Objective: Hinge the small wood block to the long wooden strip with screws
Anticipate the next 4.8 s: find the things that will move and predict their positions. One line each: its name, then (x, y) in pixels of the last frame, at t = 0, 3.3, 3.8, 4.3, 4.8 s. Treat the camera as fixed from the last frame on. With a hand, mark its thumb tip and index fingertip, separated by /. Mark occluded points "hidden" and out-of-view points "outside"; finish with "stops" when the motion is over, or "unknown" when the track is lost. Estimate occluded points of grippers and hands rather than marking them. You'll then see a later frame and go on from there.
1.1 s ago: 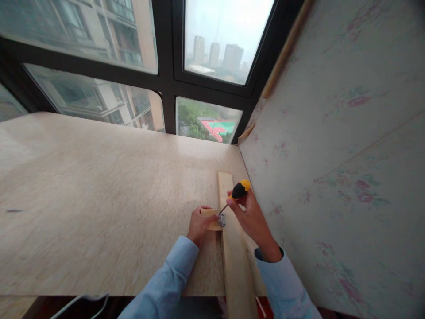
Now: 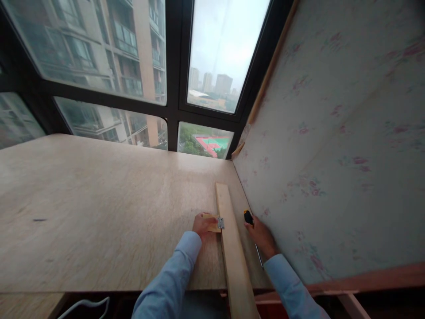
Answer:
small metal screw: hidden (195, 209) (222, 219) (221, 221) (219, 222)
right hand: (247, 223)/(247, 220) (193, 208)/(196, 207) (223, 219)/(224, 217) (222, 222)/(220, 221) (221, 224)/(217, 224)

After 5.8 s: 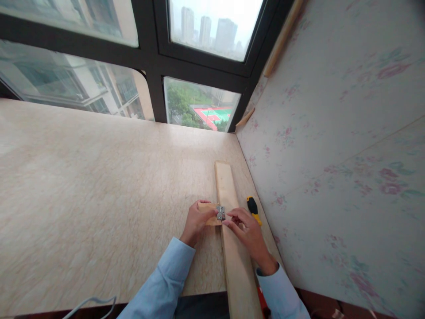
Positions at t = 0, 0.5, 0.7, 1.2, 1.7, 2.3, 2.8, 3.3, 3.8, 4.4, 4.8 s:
yellow and black screwdriver: (255, 213) (254, 211) (253, 211) (291, 213) (262, 212) (253, 206) (244, 211) (251, 199) (254, 193) (244, 204) (241, 209)
right hand: (226, 219)/(226, 217) (251, 213)/(251, 206) (250, 212)/(249, 206) (291, 218)/(288, 201) (256, 217)/(256, 204) (248, 210)/(248, 199) (238, 217)/(235, 206) (247, 202)/(246, 195) (252, 195)/(251, 190) (229, 211)/(240, 201) (232, 218)/(231, 198)

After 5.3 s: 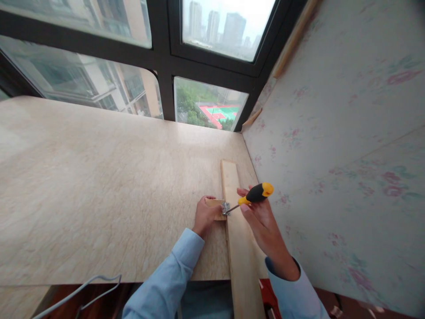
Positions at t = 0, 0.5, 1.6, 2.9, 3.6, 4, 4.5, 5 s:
yellow and black screwdriver: (251, 197) (251, 197) (246, 193) (249, 199) (240, 193) (245, 194) (247, 196) (241, 215)
right hand: (244, 205)/(245, 191) (244, 204)/(255, 183) (239, 206)/(251, 180) (237, 204)/(273, 176) (235, 200)/(245, 182) (237, 201)/(247, 184) (233, 201)/(260, 175) (240, 205)/(253, 179)

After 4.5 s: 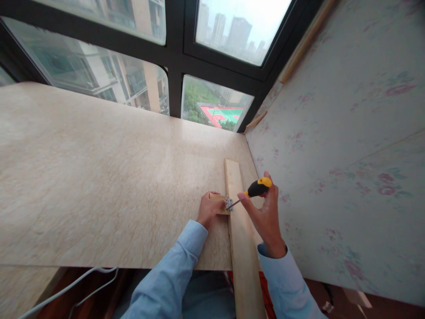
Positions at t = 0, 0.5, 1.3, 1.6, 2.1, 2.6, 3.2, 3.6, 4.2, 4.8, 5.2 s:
yellow and black screwdriver: (253, 191) (247, 207) (252, 195) (250, 195) (250, 195) (255, 196) (257, 197) (264, 193) (262, 184) stops
right hand: (240, 195)/(266, 172) (247, 198)/(260, 175) (241, 200)/(258, 179) (246, 200)/(260, 177) (246, 198)/(262, 176) (253, 198)/(266, 177) (252, 198)/(270, 178) (261, 197)/(273, 177) (260, 188)/(271, 171) (255, 187)/(266, 170) (258, 187)/(270, 173)

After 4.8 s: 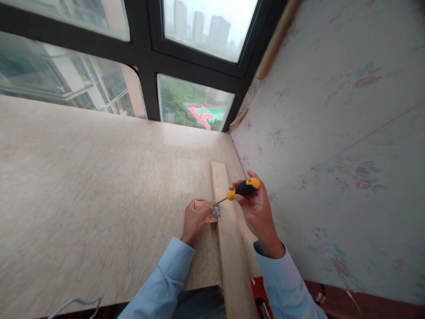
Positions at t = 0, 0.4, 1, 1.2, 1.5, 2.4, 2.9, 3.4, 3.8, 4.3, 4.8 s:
yellow and black screwdriver: (240, 190) (243, 190) (237, 190) (235, 189) (234, 190) (245, 194) (265, 198) (257, 204) (248, 201) (247, 199) (244, 197)
right hand: (237, 193)/(247, 173) (240, 193)/(252, 176) (228, 193)/(246, 174) (230, 193)/(245, 173) (232, 197)/(245, 173) (234, 194)/(257, 177) (262, 194)/(275, 187) (249, 199)/(254, 189) (241, 201)/(243, 193) (244, 200)/(245, 191) (246, 198)/(247, 188)

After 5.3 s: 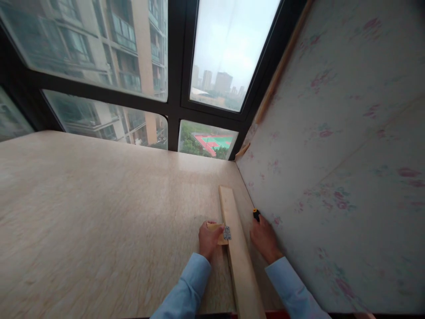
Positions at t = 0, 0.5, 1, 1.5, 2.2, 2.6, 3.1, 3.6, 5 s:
small wood block: (218, 234) (218, 233) (220, 232) (239, 231) (237, 231) (238, 231) (236, 229) (236, 231) (237, 232)
left hand: (224, 227)/(216, 225) (222, 227)/(215, 224) (225, 229)/(223, 226) (241, 248)/(239, 236) (233, 259)/(229, 239) (234, 261)/(228, 239) (234, 260)/(220, 233) (233, 261)/(225, 235) (232, 257)/(227, 231)
right hand: (255, 229)/(253, 221) (230, 254)/(239, 235) (228, 253)/(241, 233) (241, 247)/(245, 231) (242, 241)/(238, 219) (240, 240)/(234, 216) (237, 237)/(231, 214) (240, 239)/(238, 219) (241, 242)/(238, 223)

